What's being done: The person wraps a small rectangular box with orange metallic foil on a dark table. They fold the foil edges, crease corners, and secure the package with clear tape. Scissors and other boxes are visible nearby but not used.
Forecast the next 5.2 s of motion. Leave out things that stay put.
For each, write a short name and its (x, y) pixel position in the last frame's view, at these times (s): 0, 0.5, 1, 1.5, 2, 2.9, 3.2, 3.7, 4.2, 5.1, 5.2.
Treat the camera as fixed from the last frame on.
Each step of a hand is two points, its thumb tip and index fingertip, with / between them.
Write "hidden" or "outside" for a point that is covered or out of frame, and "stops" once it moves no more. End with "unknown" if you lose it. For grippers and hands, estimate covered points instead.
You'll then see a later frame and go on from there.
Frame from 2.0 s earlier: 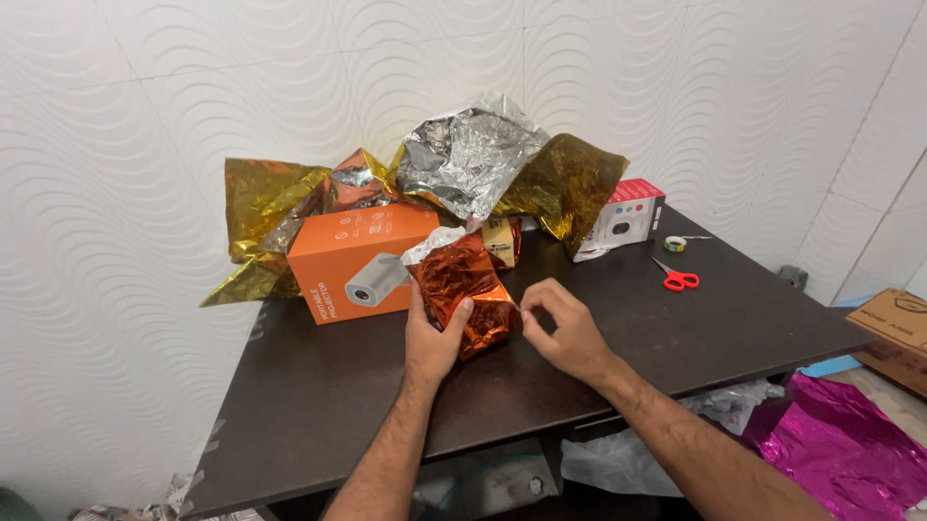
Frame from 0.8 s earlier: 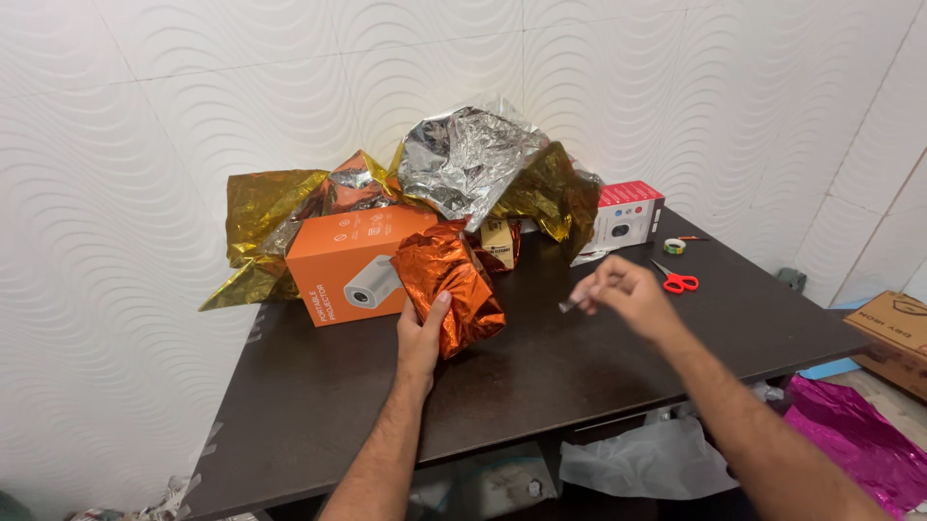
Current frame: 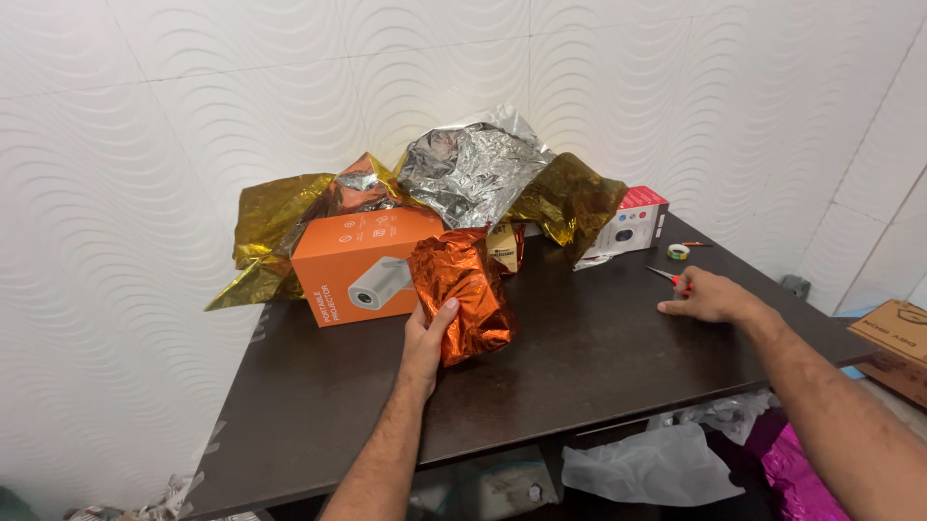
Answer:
small box wrapped in orange foil: (462, 295) (464, 299) (465, 299) (466, 301) (467, 301) (468, 306) (471, 307) (474, 310) (475, 311) (473, 304) (484, 298)
piece of clear tape: (645, 303) (676, 301) stops
left hand: (451, 301)/(452, 288) (455, 305)/(456, 289) (456, 303)/(455, 287) (458, 305)/(457, 289) (459, 305)/(457, 292) (457, 311)/(463, 300) (461, 312)/(463, 298) (466, 313)/(464, 299) (470, 317)/(465, 298) (459, 313)/(454, 284) (447, 309)/(431, 274)
right hand: (664, 307)/(686, 296) (679, 295)/(688, 299) (668, 301)/(693, 297) (681, 297)/(692, 300) (670, 297)/(696, 277) (511, 299)/(506, 285) (509, 297)/(505, 287) (510, 297)/(510, 292) (513, 303)/(511, 302) (491, 326)/(511, 275) (501, 322)/(517, 259)

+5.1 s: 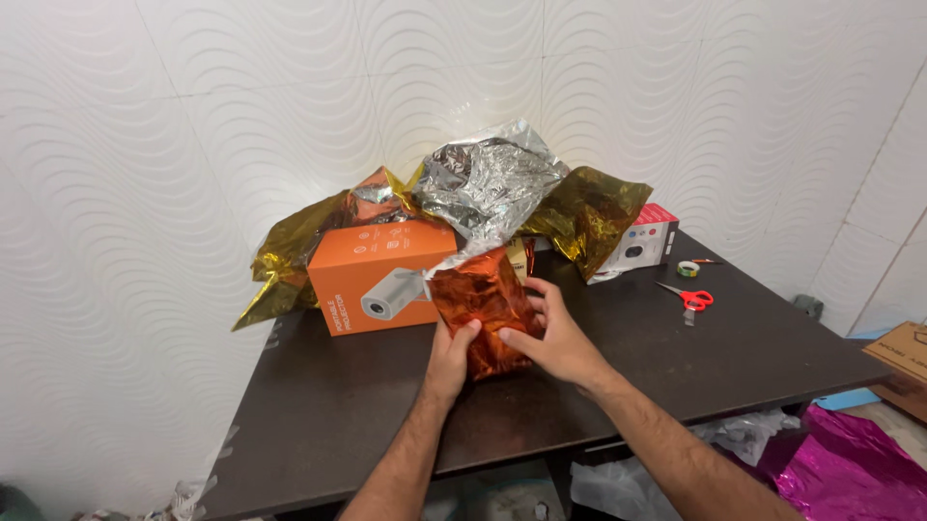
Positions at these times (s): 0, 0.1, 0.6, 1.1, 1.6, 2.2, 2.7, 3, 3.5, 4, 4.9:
small box wrapped in orange foil: (485, 310) (497, 304) (527, 329) stops
left hand: (471, 318)/(466, 289) (460, 314)/(444, 279) (509, 327)/(512, 314) (504, 316)/(520, 307) (502, 319)/(517, 310) (502, 321)/(515, 313) (504, 314)/(512, 299) (521, 311)/(514, 310) (518, 307)/(513, 302) (514, 312)/(511, 294) (519, 303)/(505, 300)
right hand: (504, 331)/(523, 281) (515, 328)/(531, 265) (549, 348)/(528, 308) (539, 313)/(527, 302) (540, 314)/(527, 303) (540, 314)/(526, 306) (540, 314)/(527, 303) (540, 313)/(527, 302) (541, 313)/(526, 301) (539, 319)/(529, 306) (540, 322)/(527, 305)

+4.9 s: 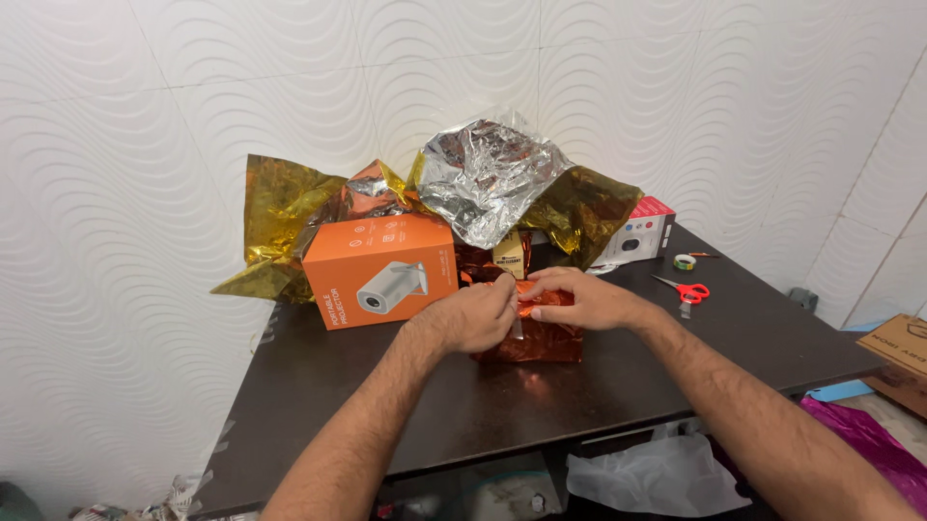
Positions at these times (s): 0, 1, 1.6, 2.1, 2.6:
piece of clear tape with orange foil scrap: (517, 327) (646, 312) (652, 306) stops
left hand: (516, 300)/(502, 297) (521, 307)/(512, 281) (520, 310)/(513, 282) (504, 306)/(511, 299) (523, 344)/(512, 314)
right hand: (537, 318)/(524, 301) (651, 303)/(657, 307) (660, 309)/(668, 302) (558, 338)/(549, 302) (547, 324)/(549, 315)

